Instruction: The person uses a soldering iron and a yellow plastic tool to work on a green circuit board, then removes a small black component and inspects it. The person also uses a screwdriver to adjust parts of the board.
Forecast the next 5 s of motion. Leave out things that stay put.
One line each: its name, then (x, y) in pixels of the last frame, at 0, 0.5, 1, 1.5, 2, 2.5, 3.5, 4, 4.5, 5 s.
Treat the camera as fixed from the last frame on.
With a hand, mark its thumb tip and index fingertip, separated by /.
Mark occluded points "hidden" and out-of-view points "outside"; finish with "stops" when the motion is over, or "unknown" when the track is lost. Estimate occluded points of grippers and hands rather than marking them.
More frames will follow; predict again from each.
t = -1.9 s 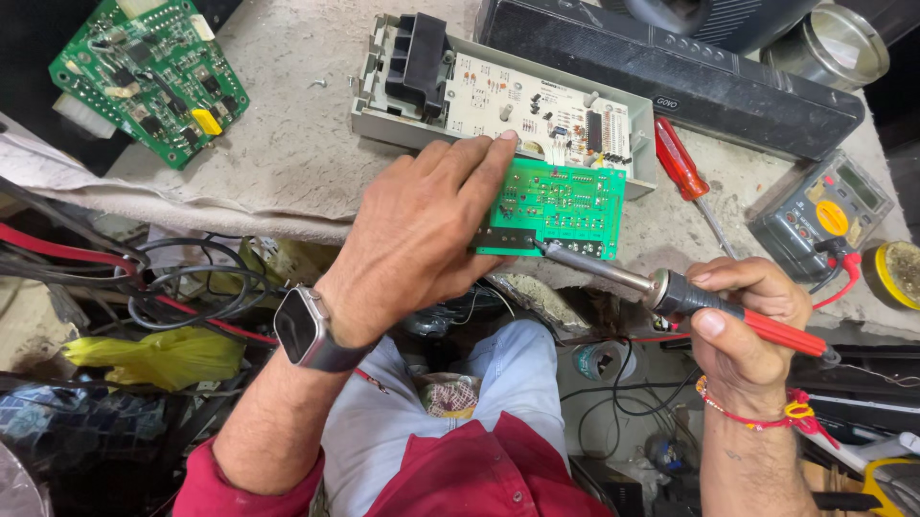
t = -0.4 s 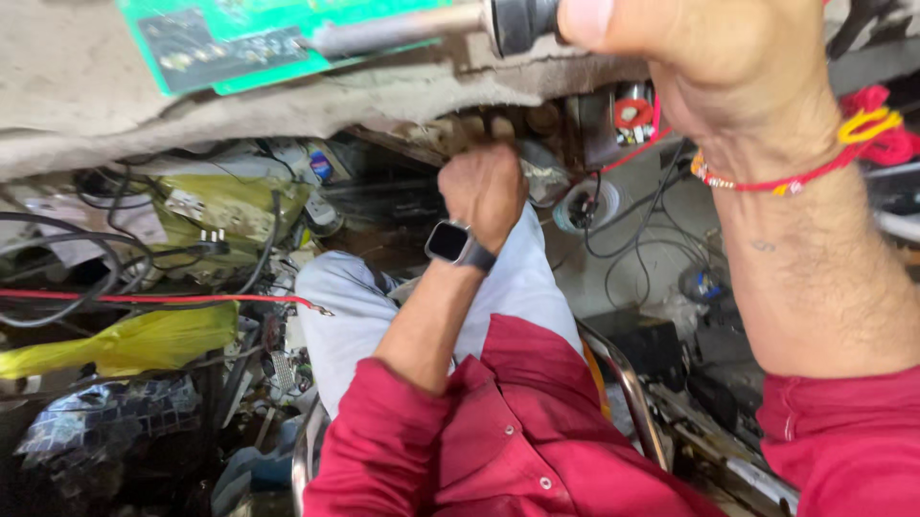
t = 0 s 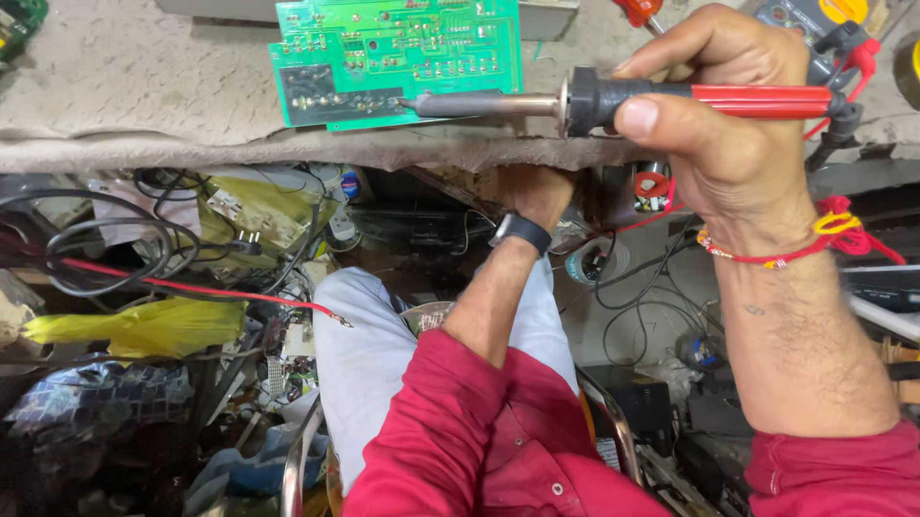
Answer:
red-handled soldering iron: (604, 103) (532, 82) (494, 69) (437, 56) (412, 56) (421, 64) (458, 90) (413, 102) (397, 86) (357, 93)
yellow toothbrush: hidden (495, 208) (340, 302) (156, 70) (160, 50) (189, 62) (209, 222) (140, 193) (116, 169) (110, 164)
left hand: (590, 133)/(570, 114) (498, 257)/(492, 218) (319, 354)/(342, 311) (149, 185)/(69, 95) (154, 162)/(115, 66) (188, 181)/(145, 80) (196, 329)/(173, 238) (132, 308)/(76, 222) (122, 276)/(58, 193) (117, 277)/(55, 190)
right hand: (632, 112)/(640, 81) (566, 91)/(567, 63) (528, 79)/(525, 52) (468, 77)/(469, 39) (439, 76)/(442, 36) (449, 83)/(453, 41) (497, 112)/(496, 76) (448, 121)/(447, 86) (424, 105)/(426, 82) (378, 120)/(378, 76)

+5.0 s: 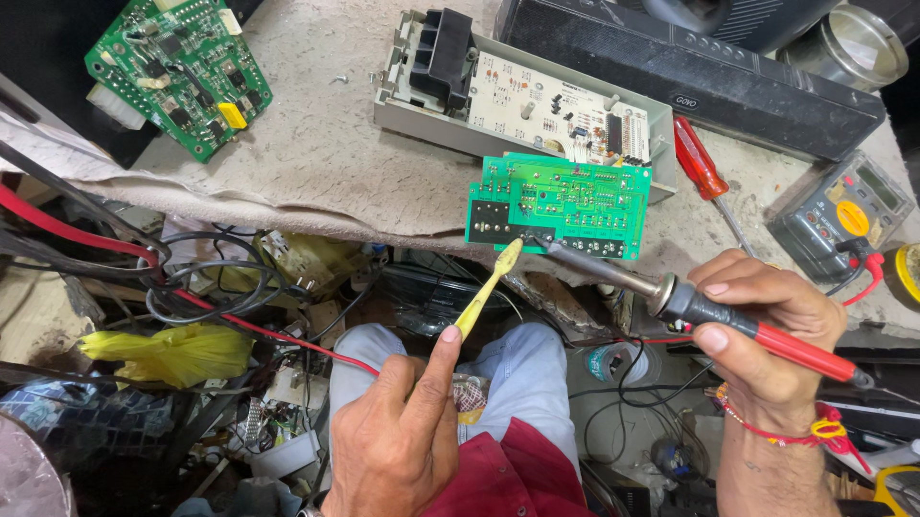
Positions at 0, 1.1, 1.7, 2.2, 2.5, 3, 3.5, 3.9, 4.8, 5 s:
red-handled soldering iron: (684, 303) (676, 308) (671, 303) (673, 301) (673, 306) (717, 317) (740, 323) (740, 287) (684, 317) (678, 314)
yellow toothbrush: (474, 307) (465, 306) (459, 309) (477, 283) (494, 275) (467, 355) (434, 324) (463, 172) (463, 192) (468, 177)
green circuit board with black strips: (561, 207) (561, 207) (561, 207) (561, 207) (561, 207) (561, 207) (561, 207) (537, 217) (571, 201) (572, 199)
left hand: (443, 391)/(450, 328) (428, 390)/(438, 327) (424, 393)/(431, 330) (442, 368)/(456, 303) (466, 364)/(483, 287) (449, 429)/(458, 358) (430, 390)/(407, 340) (477, 222)/(466, 236) (466, 238)/(469, 220) (480, 235)/(469, 209)
right hand: (705, 329)/(714, 302) (694, 341)/(707, 308) (708, 332)/(704, 304) (706, 327)/(701, 303) (704, 330)/(705, 310) (759, 346)/(753, 321) (788, 353)/(765, 327) (806, 315)/(755, 294) (708, 349)/(704, 314) (700, 343)/(696, 312)

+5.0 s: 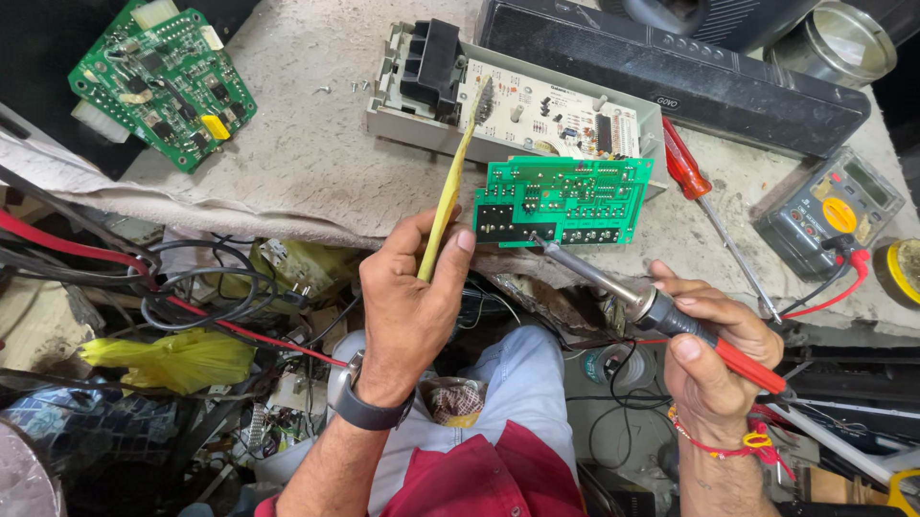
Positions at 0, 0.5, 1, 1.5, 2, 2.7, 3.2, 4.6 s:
red-handled soldering iron: (661, 312) (650, 309) (652, 305) (656, 301) (651, 304) (653, 307) (744, 316) (672, 307)
yellow toothbrush: (453, 181) (464, 177) (465, 176) (468, 176) (463, 185) (492, 276) (468, 338) (473, 316)
left hand: (465, 237)/(455, 212) (470, 234)/(464, 213) (469, 233)/(463, 212) (471, 234)/(465, 214) (465, 237)/(457, 215) (454, 331)/(485, 284) (425, 399)/(456, 348) (439, 372)/(459, 328)
right hand: (683, 339)/(679, 309) (670, 341)/(671, 309) (676, 340)/(673, 305) (678, 332)/(676, 300) (672, 336)/(673, 303) (671, 340)/(673, 306) (780, 352)/(767, 324) (703, 333)/(696, 303)

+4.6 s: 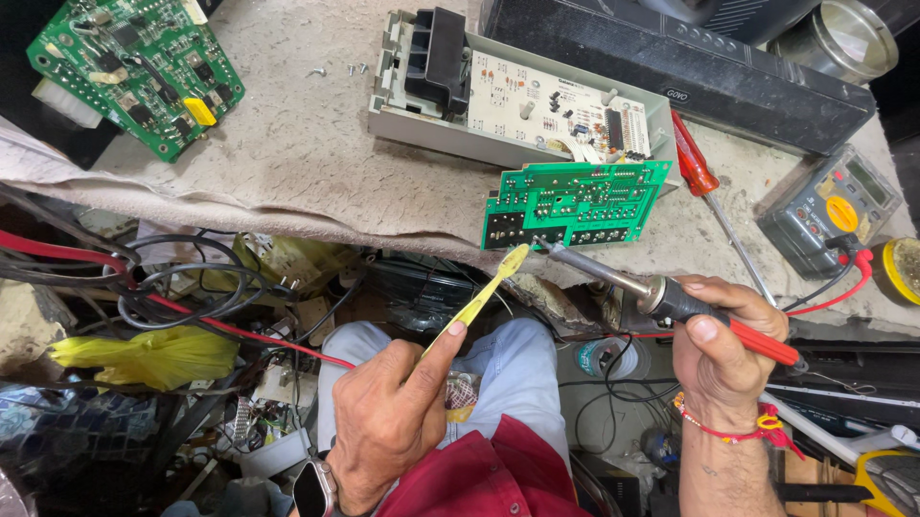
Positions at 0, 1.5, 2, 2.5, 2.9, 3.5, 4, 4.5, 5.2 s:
red-handled soldering iron: (670, 300) outside outside (842, 298) (699, 291) (694, 286) (701, 285) stops
yellow toothbrush: (470, 312) hidden (396, 357) (433, 313) (482, 206) (498, 204) (499, 207) (500, 205) (534, 256)
right hand: (700, 326)/(693, 296) outside outside (885, 381)/(884, 350) (719, 324)/(722, 289) (710, 319)/(720, 283) (718, 318)/(724, 283) (729, 313)/(728, 283) (735, 321)/(728, 290)

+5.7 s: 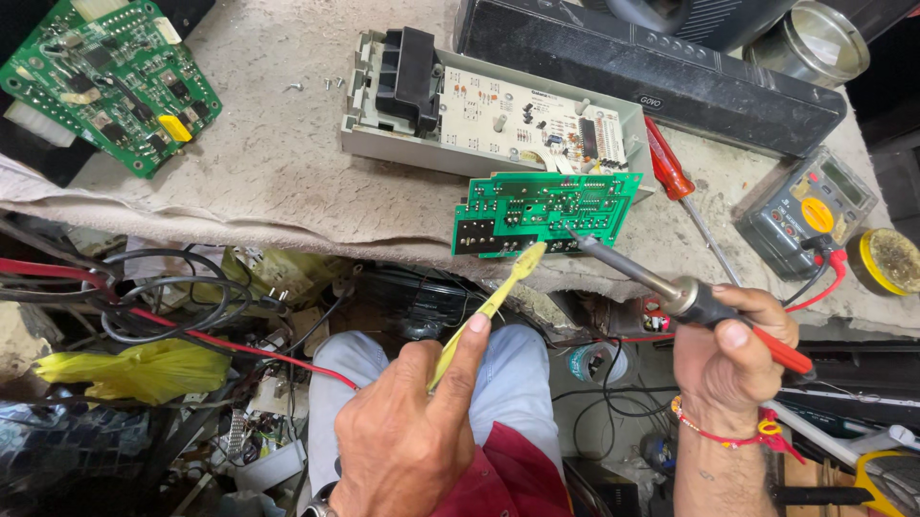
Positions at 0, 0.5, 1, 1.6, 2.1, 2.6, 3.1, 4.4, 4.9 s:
red-handled soldering iron: (697, 303) (664, 294) (664, 299) (663, 296) (664, 294) (724, 307) (664, 301) (657, 297) (683, 307)
yellow toothbrush: (483, 316) (455, 297) (464, 288) (475, 274) (509, 245) (487, 306) (452, 303) (493, 245) (475, 309)
left hand: (452, 376)/(477, 313) (426, 371)/(447, 297) (435, 360)/(459, 289) (448, 339)/(471, 274) (474, 313)/(501, 249) (459, 371)/(480, 305) (425, 380)/(445, 306) (457, 315)/(483, 251) (447, 376)/(466, 311)
right hand: (730, 332)/(717, 301) (692, 324)/(689, 292) (681, 330)/(685, 297) (686, 327)/(686, 292) (689, 324)/(685, 289) (757, 342)/(746, 305) (694, 326)/(688, 297) (681, 326)/(675, 291) (722, 335)/(697, 300)

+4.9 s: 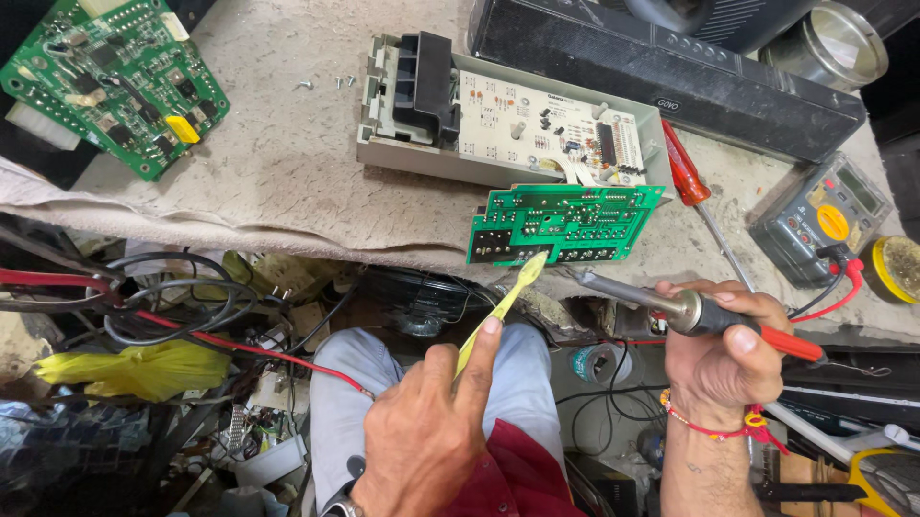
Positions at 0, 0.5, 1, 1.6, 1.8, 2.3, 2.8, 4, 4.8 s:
red-handled soldering iron: (700, 313) (677, 300) (669, 312) (672, 309) (674, 307) (670, 307) (670, 307) (672, 304) (692, 309)
yellow toothbrush: (494, 316) (464, 323) (463, 304) (467, 287) (466, 284) (465, 285) (463, 284) (515, 252) (485, 331)
left hand: (467, 382)/(487, 319) (438, 390)/(455, 325) (428, 378)/(453, 310) (438, 350)/(458, 292) (439, 349)/(457, 290) (439, 349)/(456, 291) (437, 347)/(454, 290) (478, 316)/(510, 259) (459, 396)/(481, 336)
right hand: (740, 342)/(715, 307) (707, 329)/(696, 293) (690, 344)/(695, 308) (697, 341)/(696, 305) (697, 340)/(695, 304) (692, 341)/(694, 304) (693, 342)/(689, 303) (697, 336)/(694, 299) (728, 339)/(714, 306)

